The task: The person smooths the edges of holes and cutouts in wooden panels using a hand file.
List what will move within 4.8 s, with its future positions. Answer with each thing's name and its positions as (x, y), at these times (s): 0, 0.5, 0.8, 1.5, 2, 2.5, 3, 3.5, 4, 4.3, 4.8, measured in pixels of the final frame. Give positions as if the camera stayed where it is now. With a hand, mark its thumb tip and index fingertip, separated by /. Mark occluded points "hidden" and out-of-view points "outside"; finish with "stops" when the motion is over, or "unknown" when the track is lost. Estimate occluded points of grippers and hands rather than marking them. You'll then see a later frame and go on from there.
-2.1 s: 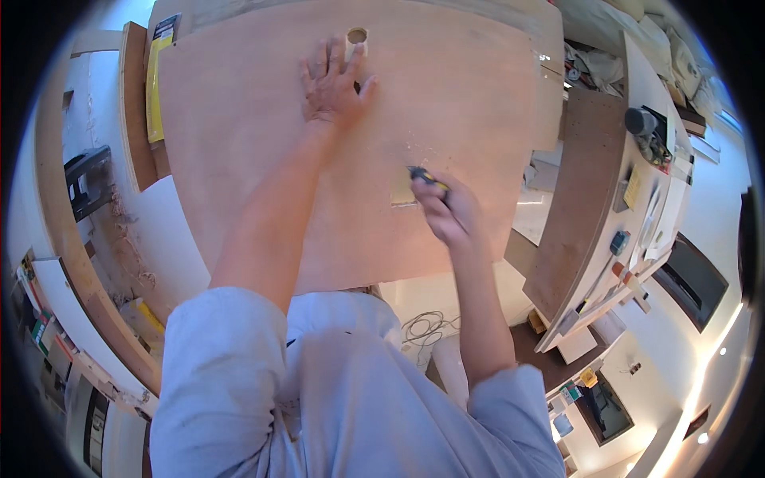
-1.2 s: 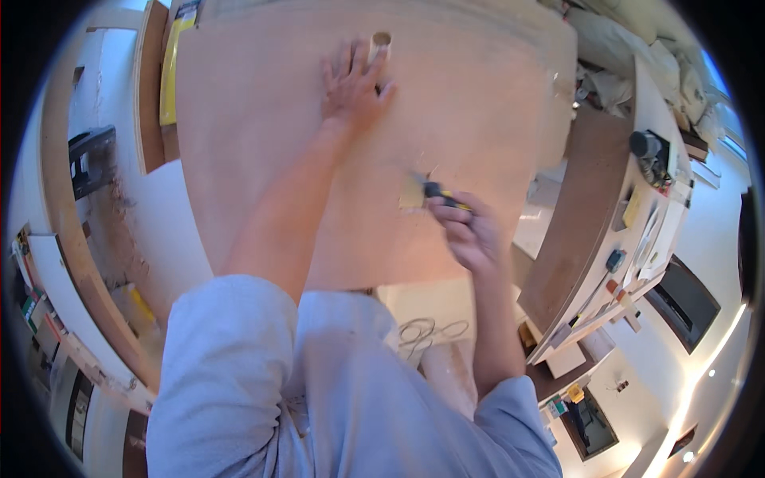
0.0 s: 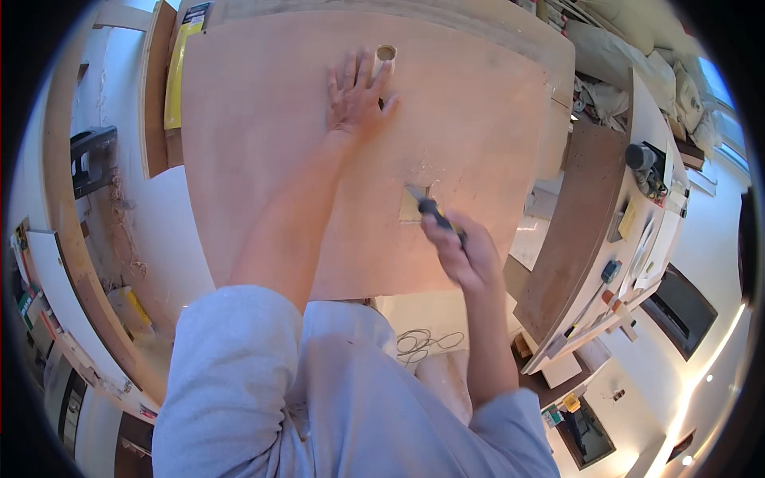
hand file with black and yellow handle: (428, 207) (422, 191) (462, 270) (466, 225) (439, 216) (432, 225) (504, 210) (507, 232) (451, 279) (485, 276) (465, 253)
right hand: (447, 203)/(440, 210) (441, 179)/(433, 187) (490, 322)/(472, 291) (490, 263)/(480, 240) (460, 247)/(465, 248) (458, 254)/(463, 254) (536, 237)/(534, 228) (513, 270)/(504, 268) (449, 332)/(465, 305) (478, 307)/(504, 297) (449, 268)/(476, 251)

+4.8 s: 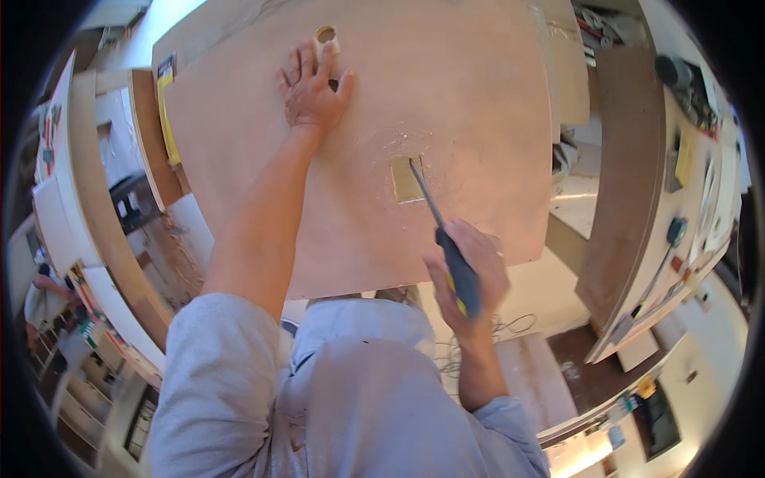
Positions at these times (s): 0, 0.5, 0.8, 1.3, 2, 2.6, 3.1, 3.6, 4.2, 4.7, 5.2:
hand file with black and yellow handle: (441, 229) (394, 175) (408, 164) (406, 174) (427, 184) (417, 203) (431, 222) (423, 183) (430, 181) (408, 193) (408, 188)
right hand: (425, 251)/(452, 225) (397, 155)/(402, 159) (419, 133)/(422, 157) (416, 138)/(413, 155) (424, 160)/(423, 181) (421, 186)/(421, 194) (430, 202)/(429, 227) (446, 157)/(444, 186) (449, 155)/(451, 187) (422, 178)/(424, 184) (419, 171)/(418, 185)

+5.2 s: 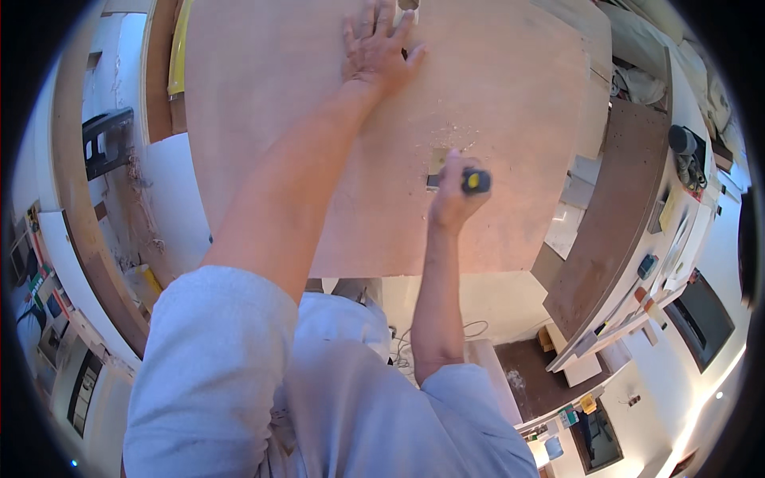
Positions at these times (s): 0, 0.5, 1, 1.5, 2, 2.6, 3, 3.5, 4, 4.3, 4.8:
hand file with black and yellow handle: (459, 180) (466, 201) (459, 237) (458, 237) (457, 200) (442, 198) (450, 235) (480, 273) (464, 276) (456, 302) (455, 309)
right hand: (474, 167)/(471, 180) (467, 192)/(480, 201) (498, 357)/(469, 281) (557, 352)/(471, 317) (490, 208)/(480, 230) (451, 201)/(458, 212) (484, 210)/(446, 235) (471, 276)/(438, 288) (407, 291)/(394, 284) (440, 323)/(426, 301) (436, 327)/(460, 314)

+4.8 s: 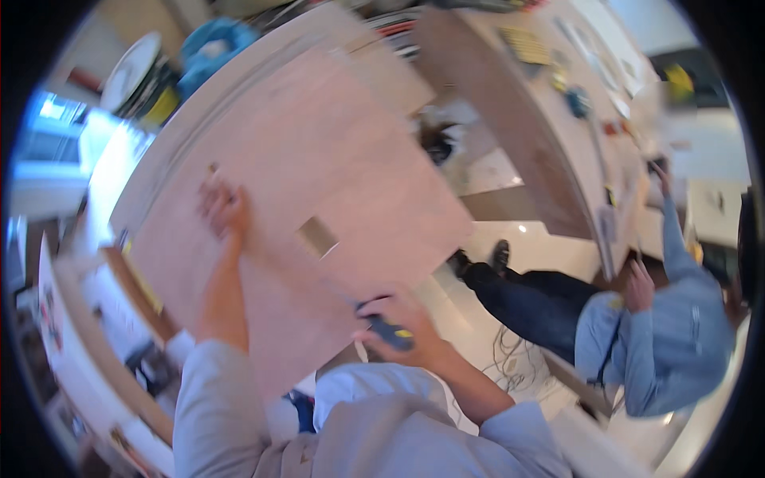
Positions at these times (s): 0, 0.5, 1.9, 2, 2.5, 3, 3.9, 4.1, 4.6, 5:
hand file with black and yellow handle: (362, 311) (393, 321) (383, 289) (387, 283) (341, 228) (325, 232) (359, 267) (351, 264) (350, 266) (350, 260)
right hand: (361, 333)/(369, 311) (415, 358)/(415, 324) (410, 316)/(414, 290) (417, 312)/(419, 287) (383, 230)/(362, 217) (347, 238)/(346, 231) (386, 302)/(378, 267) (377, 306)/(372, 269) (382, 306)/(375, 269) (382, 289)/(370, 265)

